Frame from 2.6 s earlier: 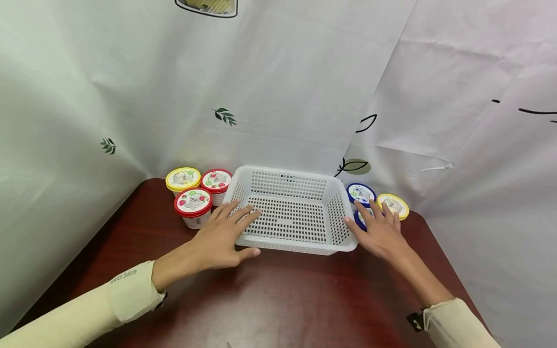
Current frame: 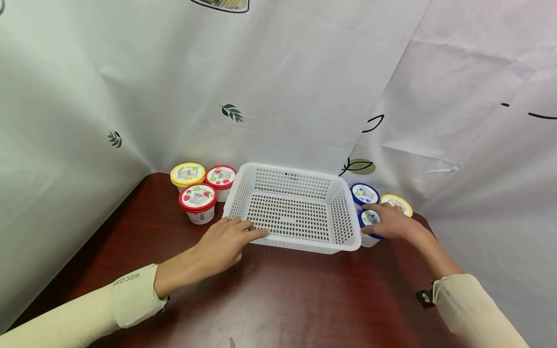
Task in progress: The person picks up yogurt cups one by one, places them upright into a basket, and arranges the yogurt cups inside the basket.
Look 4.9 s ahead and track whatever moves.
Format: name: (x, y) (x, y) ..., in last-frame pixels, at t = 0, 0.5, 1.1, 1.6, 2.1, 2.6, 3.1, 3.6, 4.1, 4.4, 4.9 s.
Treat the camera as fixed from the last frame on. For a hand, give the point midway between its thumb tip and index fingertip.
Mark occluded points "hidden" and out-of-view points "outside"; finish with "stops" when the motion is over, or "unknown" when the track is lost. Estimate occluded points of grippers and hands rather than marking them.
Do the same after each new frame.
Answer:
blue-lidded yogurt cup: (372, 226) (373, 227) (373, 229) (376, 226) (379, 222) (380, 223) (386, 216) (388, 214) (380, 214) (371, 215) (358, 220)
right hand: (361, 221) (361, 221) (361, 223) (366, 221) (370, 217) (370, 219) (378, 212) (380, 209) (369, 211) (359, 213) (347, 218)

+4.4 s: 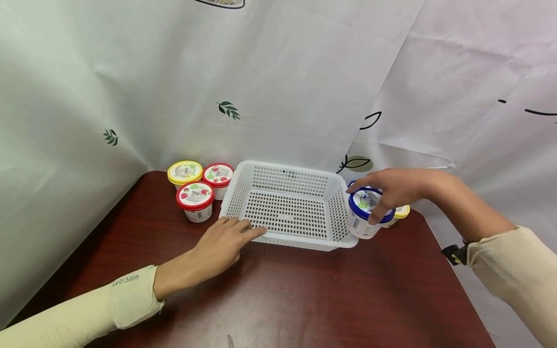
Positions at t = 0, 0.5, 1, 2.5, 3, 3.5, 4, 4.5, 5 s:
blue-lidded yogurt cup: (368, 212) (355, 217) (346, 216) (327, 217) (324, 221) stops
right hand: (356, 210) (344, 215) (331, 214) (314, 218) (311, 223) (311, 226) (311, 227) (310, 224) (316, 218)

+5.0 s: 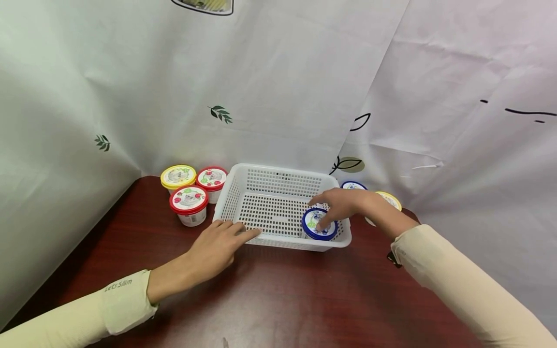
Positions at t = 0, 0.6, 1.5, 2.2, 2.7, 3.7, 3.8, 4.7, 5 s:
right hand: (309, 218) (320, 212) (339, 209) (348, 208) (356, 207) (368, 206) stops

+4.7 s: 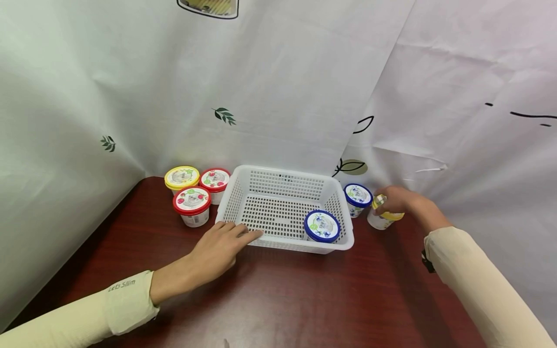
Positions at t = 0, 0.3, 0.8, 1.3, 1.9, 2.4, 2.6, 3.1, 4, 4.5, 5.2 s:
yellow-lidded yogurt cup: (385, 213) (384, 213) (385, 213) (385, 215) (385, 217) (385, 219) (385, 220) (385, 223) (382, 218) (381, 211) (377, 201)
right hand: (373, 206) (372, 205) (373, 207) (376, 209) (377, 211) (377, 214) (377, 215) (376, 217) (371, 213) (369, 206) (365, 197)

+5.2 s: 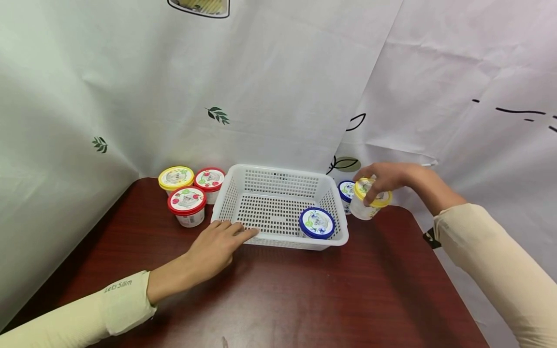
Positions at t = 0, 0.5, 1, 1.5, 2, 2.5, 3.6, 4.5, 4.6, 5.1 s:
yellow-lidded yogurt cup: (370, 197) (364, 193) (355, 189) (344, 182) (334, 181) (327, 183) (319, 192) (317, 196) stops
right hand: (358, 194) (351, 188) (342, 185) (331, 177) (321, 175) (313, 178) (305, 188) (302, 193) stops

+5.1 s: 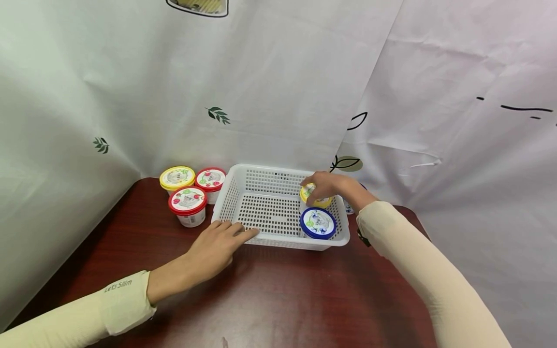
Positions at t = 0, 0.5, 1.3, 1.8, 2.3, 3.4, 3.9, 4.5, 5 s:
right hand: (300, 195) (299, 195) (300, 193) (310, 188) (324, 185) (342, 189) (339, 192) stops

